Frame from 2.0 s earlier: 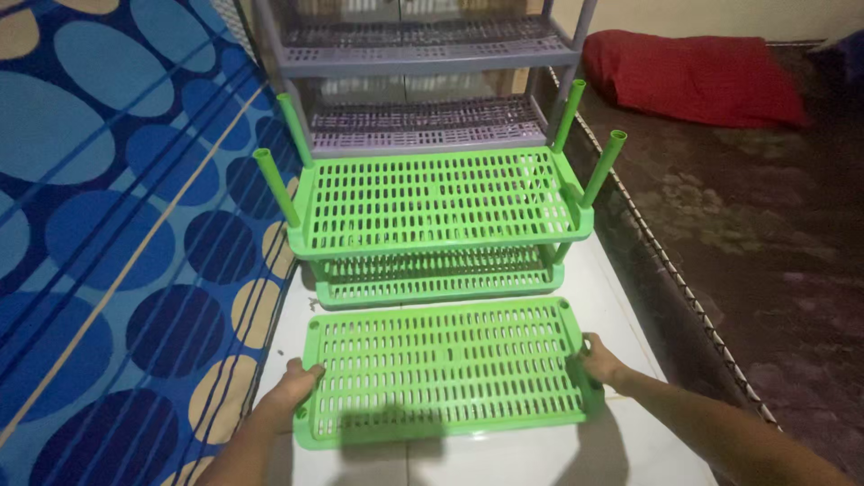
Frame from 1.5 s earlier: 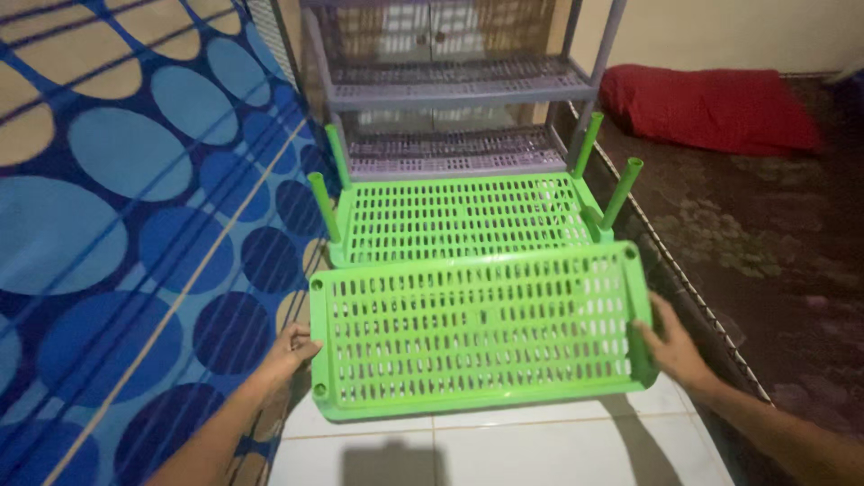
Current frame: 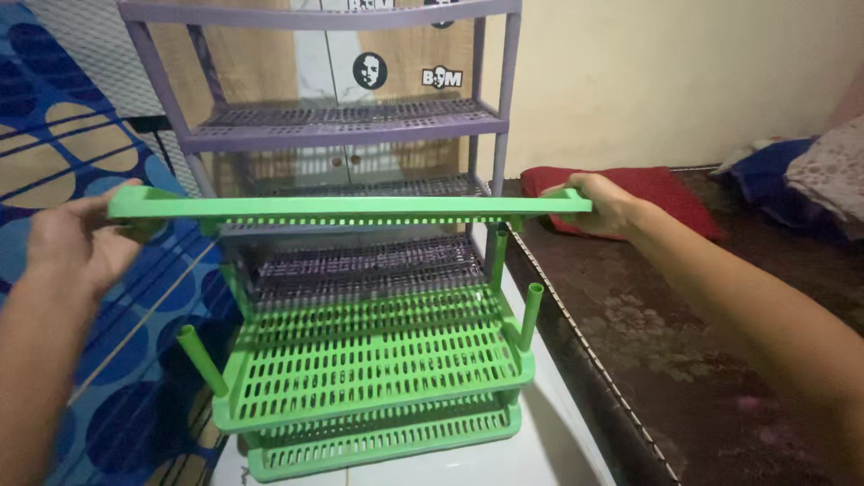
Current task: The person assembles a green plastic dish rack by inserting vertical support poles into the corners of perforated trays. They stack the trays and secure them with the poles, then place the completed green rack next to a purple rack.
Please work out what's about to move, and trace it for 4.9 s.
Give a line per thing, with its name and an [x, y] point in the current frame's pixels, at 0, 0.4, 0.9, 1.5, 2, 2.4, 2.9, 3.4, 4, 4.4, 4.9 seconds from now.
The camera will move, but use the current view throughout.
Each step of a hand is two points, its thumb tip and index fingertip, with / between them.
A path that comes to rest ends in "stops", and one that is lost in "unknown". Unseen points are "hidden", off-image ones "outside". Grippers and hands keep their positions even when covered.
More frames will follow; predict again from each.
green perforated plastic tray: [356, 208] [342, 205] [353, 213] [405, 209] [440, 224] [438, 231] [445, 238] [447, 246] [390, 288] [382, 294] [390, 269]
left hand: [106, 195]/[136, 184] [92, 191]/[123, 177] [110, 193]/[134, 174] [152, 185]/[181, 166] [203, 223]/[222, 214] [206, 218]/[226, 211] [213, 239]/[240, 224] [239, 259]/[257, 245] [192, 316]/[217, 313] [179, 326]/[203, 323] [200, 298]/[205, 277]
right hand: [569, 185]/[541, 198] [549, 186]/[525, 194] [549, 203]/[526, 203] [581, 207]/[563, 204] [613, 197]/[590, 206] [605, 212]/[580, 216] [611, 220]/[593, 215] [618, 234]/[598, 223] [570, 265]/[557, 256] [558, 270]/[537, 277] [546, 253]/[537, 235]

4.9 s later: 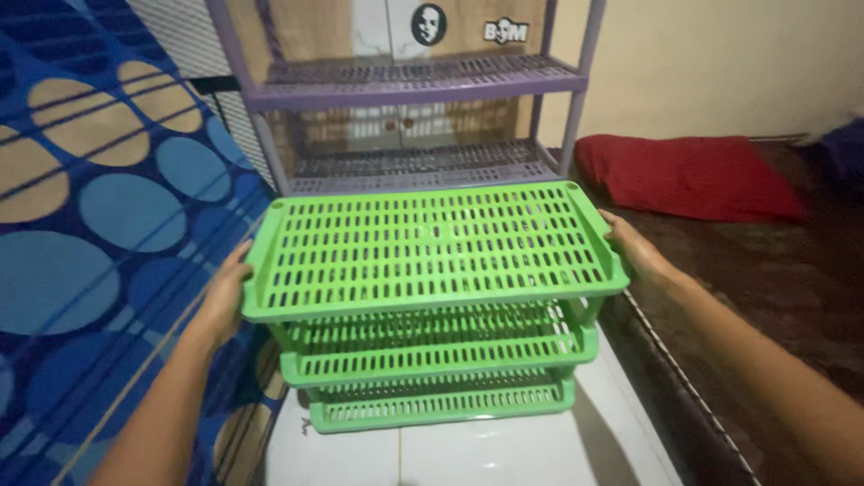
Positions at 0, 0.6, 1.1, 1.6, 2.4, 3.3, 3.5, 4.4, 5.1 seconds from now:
green perforated plastic tray: [433, 246] [451, 249] [449, 243] [442, 246] stops
left hand: [249, 272]/[253, 250] [293, 225]/[293, 211] [318, 228]/[299, 202] [397, 248]/[380, 217] [386, 240]/[375, 214] [371, 99]/[360, 83] [356, 65]/[345, 48] outside outside
right hand: [606, 234]/[595, 213] [583, 193]/[579, 188] [571, 198]/[572, 189] [501, 232]/[517, 203] [502, 228]/[521, 202] [463, 79]/[471, 59] [465, 33]/[473, 9] outside outside

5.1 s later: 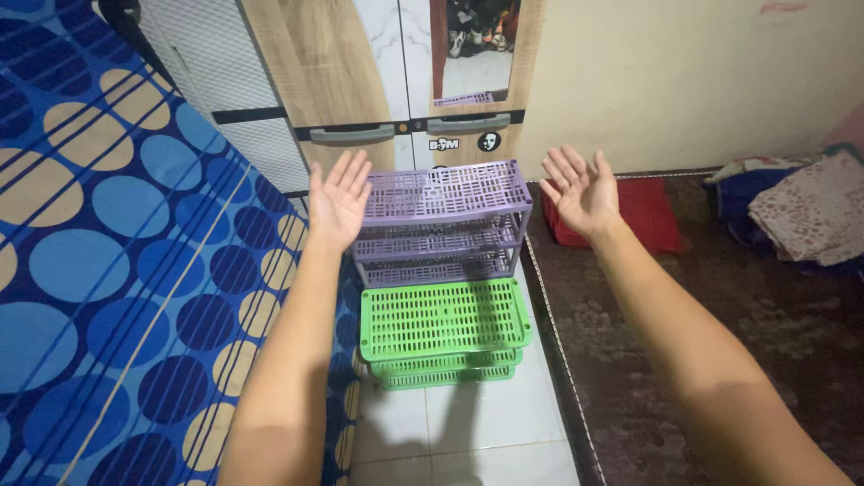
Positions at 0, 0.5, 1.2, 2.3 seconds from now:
left hand: [314, 164]/[351, 152] [295, 215]/[333, 193] [284, 206]/[326, 184] [331, 189]/[321, 180]
right hand: [600, 151]/[562, 145] [617, 191]/[575, 179] [628, 187]/[584, 176] [570, 180]/[577, 164]

